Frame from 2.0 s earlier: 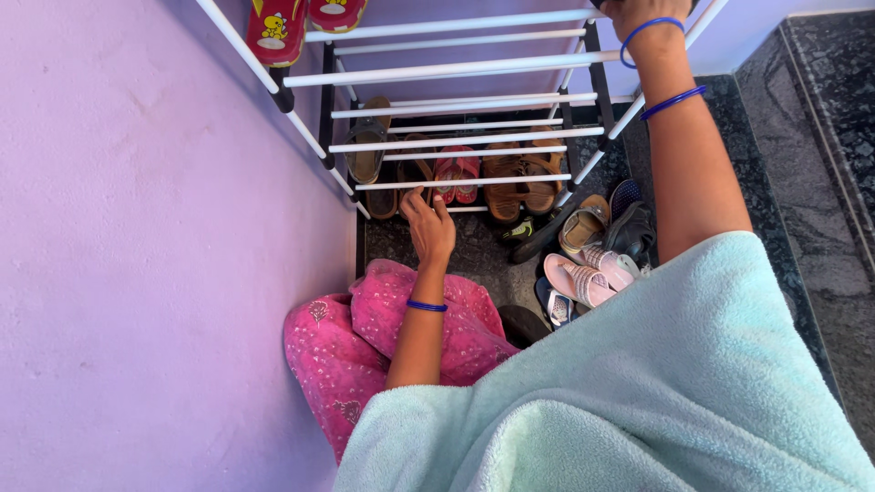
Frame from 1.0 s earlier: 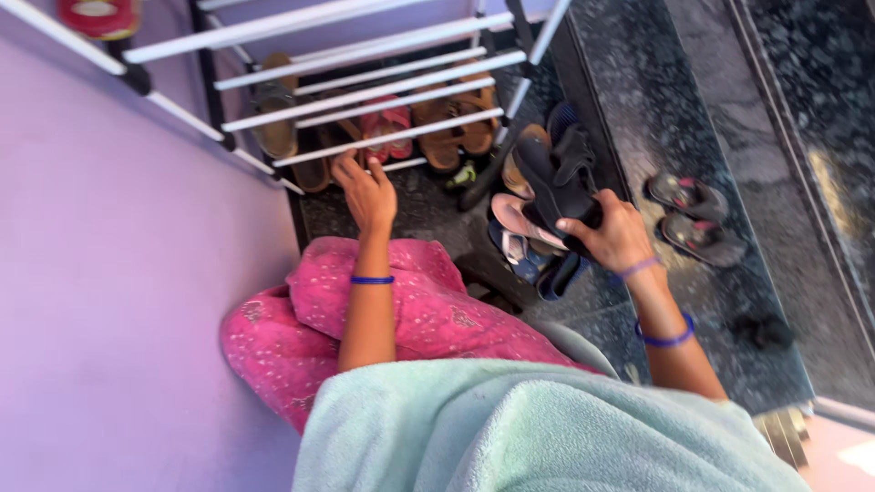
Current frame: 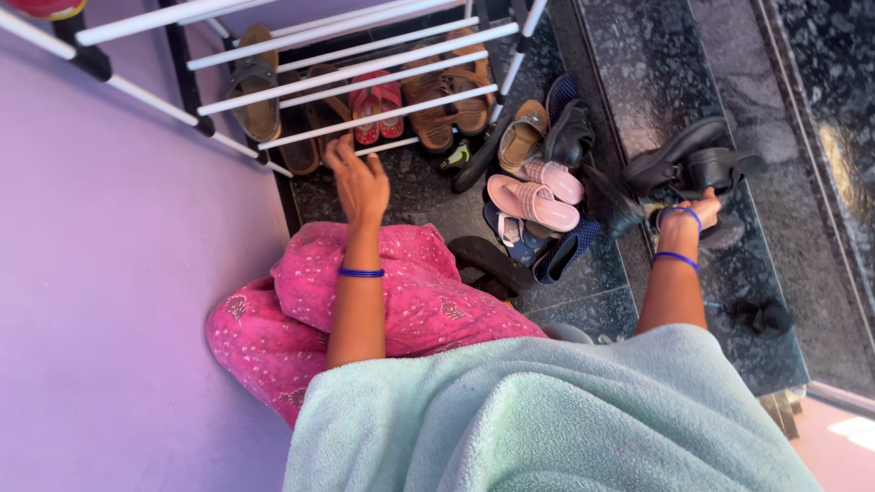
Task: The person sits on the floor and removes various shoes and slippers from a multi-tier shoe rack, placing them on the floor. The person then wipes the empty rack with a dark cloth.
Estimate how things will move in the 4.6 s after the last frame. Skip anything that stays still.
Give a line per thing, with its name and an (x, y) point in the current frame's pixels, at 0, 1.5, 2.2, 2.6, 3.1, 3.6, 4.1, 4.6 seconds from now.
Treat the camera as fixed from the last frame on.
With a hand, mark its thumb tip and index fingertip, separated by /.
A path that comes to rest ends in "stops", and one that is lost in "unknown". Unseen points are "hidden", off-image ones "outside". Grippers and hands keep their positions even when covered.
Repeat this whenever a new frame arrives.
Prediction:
pair of black shoes: (690, 160) (645, 167) stops
red and yellow flip-flops: (48, 7) (48, 7) outside outside outside outside (475, 99) (750, 176)
left hand: (371, 154)/(346, 136) (302, 149)/(270, 147) (307, 144)/(273, 142) (308, 143)/(280, 139) (310, 144)/(285, 140) (319, 145)/(288, 137) (339, 149)/(310, 140) (361, 154)/(336, 140)
right hand: (719, 174)/(709, 183) (132, 49)/(159, 14) (124, 72)/(160, 14) (104, 71)/(147, 31) (115, 64)/outside (276, 52)/(246, 1) (529, 176)/(531, 153) (696, 199)/(713, 181)

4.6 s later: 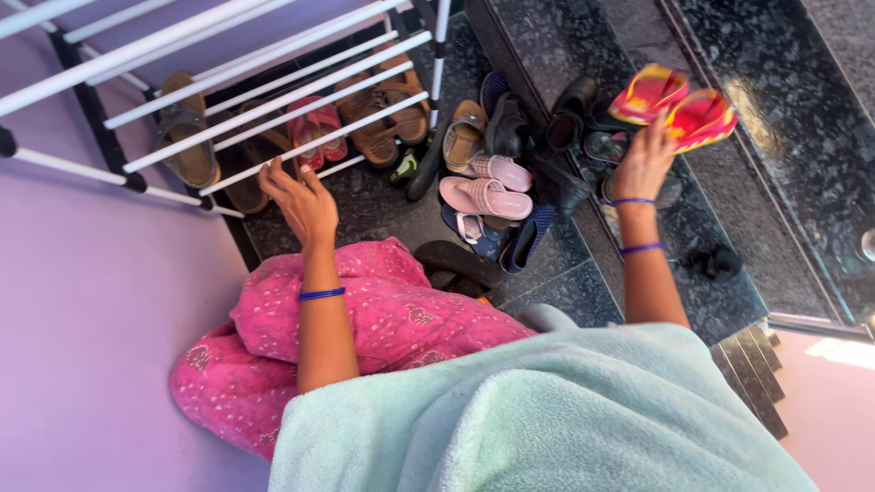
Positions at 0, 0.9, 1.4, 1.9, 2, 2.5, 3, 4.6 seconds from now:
red and yellow flip-flops: (674, 108) (611, 175) stops
dark grey sandals: hidden hidden hidden outside outside (345, 9) (575, 195) (655, 164)
left hand: (305, 165)/(276, 156) (320, 170)/(291, 156) (300, 169)/(270, 154) (298, 164)/(270, 148) (300, 165)/(272, 149) (303, 162)/(275, 144) (326, 169)/(300, 150) (315, 166)/(290, 148)
right hand: (635, 143)/(646, 122) (504, 140)/(517, 102) outside outside outside (449, 122)/(493, 74) (572, 199)/(586, 189) unknown

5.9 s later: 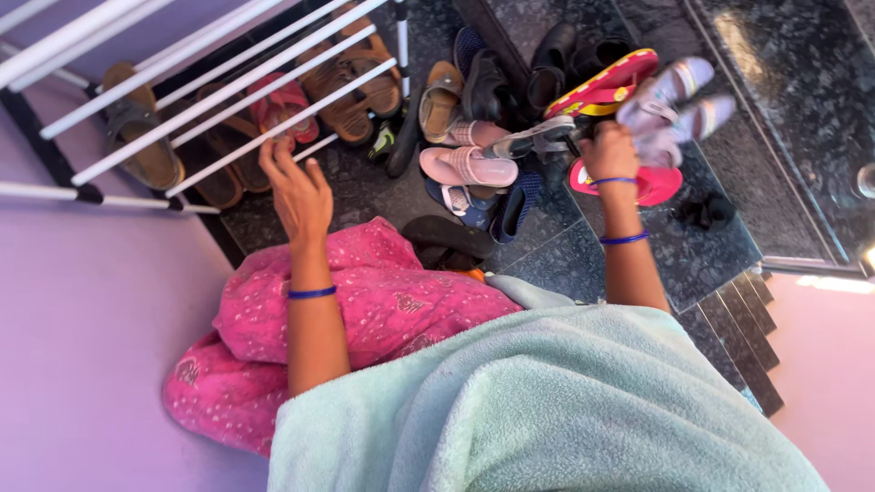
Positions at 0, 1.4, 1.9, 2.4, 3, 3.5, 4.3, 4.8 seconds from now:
pink panda flip-flops: hidden outside outside (238, 22) (456, 136) (629, 104) (642, 111) (642, 111)
left hand: (313, 160)/(286, 138) (252, 148)/(216, 134) (250, 145)/(213, 132) (247, 144)/(210, 128) (254, 144)/(218, 124) (270, 144)/(239, 124) (252, 197)/(231, 189) (172, 206)/(148, 200)
right hand: (586, 143)/(605, 128) outside outside unknown

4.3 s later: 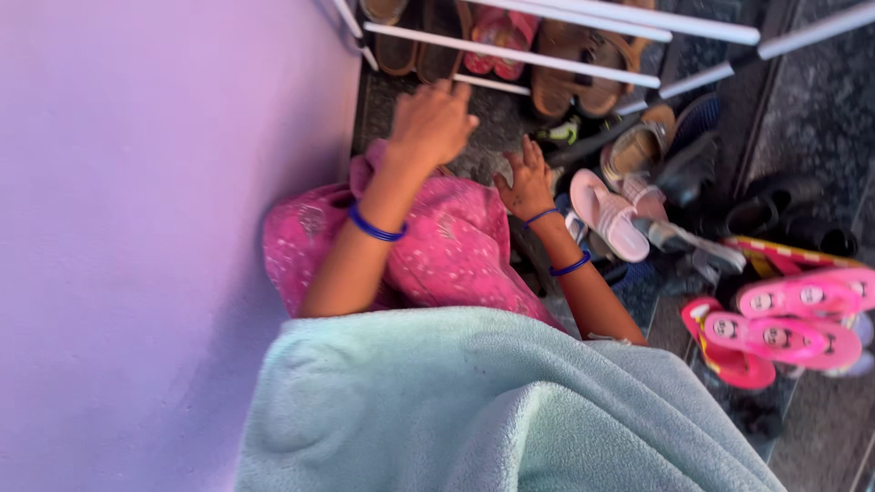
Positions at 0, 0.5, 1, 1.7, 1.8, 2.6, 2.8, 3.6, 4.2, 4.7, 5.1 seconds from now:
tan sandal with silver strap: (386, 8) (386, 8) (406, 27) (713, 194) (716, 170) stops
pair of brown strapped sandals: (581, 68) (581, 68) (581, 68) (581, 68) (581, 68) (569, 56) (571, 49) (567, 51) (535, 108) (654, 218) (843, 224)
left hand: (471, 123)/(458, 99) (399, 71)/(384, 47) (399, 66)/(380, 37) (484, 110)/(477, 83) (489, 115)/(481, 89) (502, 119)/(503, 105) (502, 119)/(502, 99) (481, 120)/(482, 91) (475, 127)/(477, 109) (485, 139)/(478, 118) (490, 138)/(483, 116)
right hand: (496, 178)/(506, 153) (408, 57)/(418, 36) (435, 35)/(429, 31) (690, 232)/(698, 219) (678, 228)/(693, 217) (547, 105)/(576, 67) (546, 89)/(570, 55) (542, 91)/(562, 63) (554, 146)/(554, 136) (699, 251)/(698, 235) (785, 254)/(843, 235)

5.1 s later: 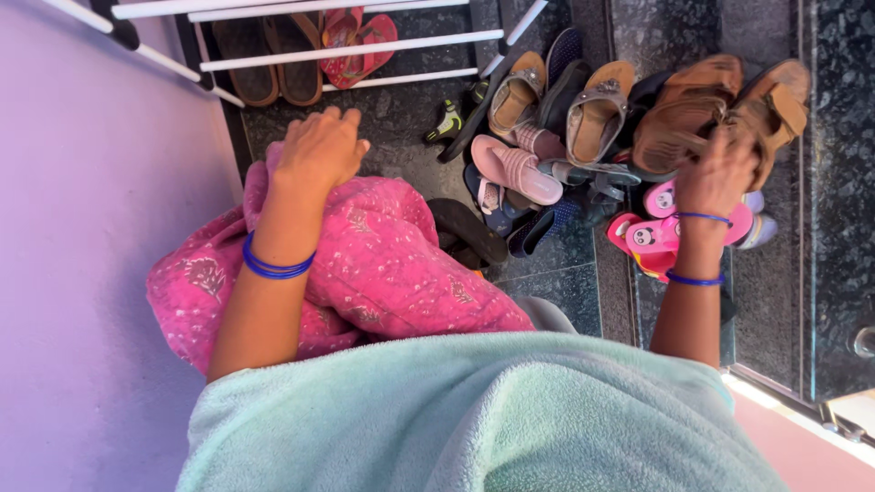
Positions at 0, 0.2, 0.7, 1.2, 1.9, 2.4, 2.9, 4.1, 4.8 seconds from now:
pair of brown strapped sandals: (722, 120) (713, 105) stops
coral pink patterned flip-flops: (355, 46) (355, 46) (355, 46) (355, 46) (371, 13) (374, 20) (427, 97) (749, 76) (749, 76)
left hand: (366, 144)/(352, 123) (364, 145)/(349, 126) (300, 121)/(279, 94) (258, 68)/(230, 40) (257, 73)/(246, 35) (266, 91)/(258, 51) (295, 93)/(272, 61) (312, 132)/(289, 103) (264, 85)/(230, 49)
right hand: (682, 164)/(722, 132) (632, 168)/(662, 148) (431, 160)/(435, 135) (350, 97)/(357, 74) (362, 34)/(361, 10) (357, 24)/(364, 3) (415, 113)/(425, 78) (567, 109)/(597, 88) (356, 127)/(350, 112)

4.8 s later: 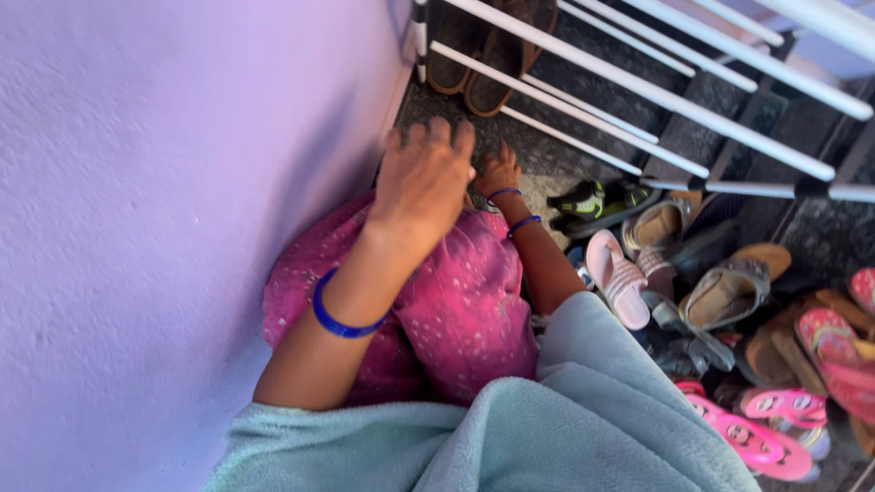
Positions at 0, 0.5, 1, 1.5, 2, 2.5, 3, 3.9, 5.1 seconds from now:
pair of dark brown slippers: (485, 52) (497, 43) (495, 41) (508, 39) (495, 36) (528, 134) (711, 370) outside outside
left hand: (467, 168)/(461, 122) (466, 157)/(462, 102) (474, 165)/(465, 97) (469, 171)/(472, 110) (464, 168)/(459, 111) (473, 177)/(467, 127) (499, 205)/(497, 164) (605, 246)/(615, 197) (615, 244)/(622, 201)
right hand: (479, 173)/(482, 156) (462, 117)/(464, 99) (467, 118)/(462, 94) (479, 113)/(483, 99) (476, 108)/(474, 92) (550, 185)/(549, 178) (698, 380)/(711, 374) outside (815, 483)/(827, 487)

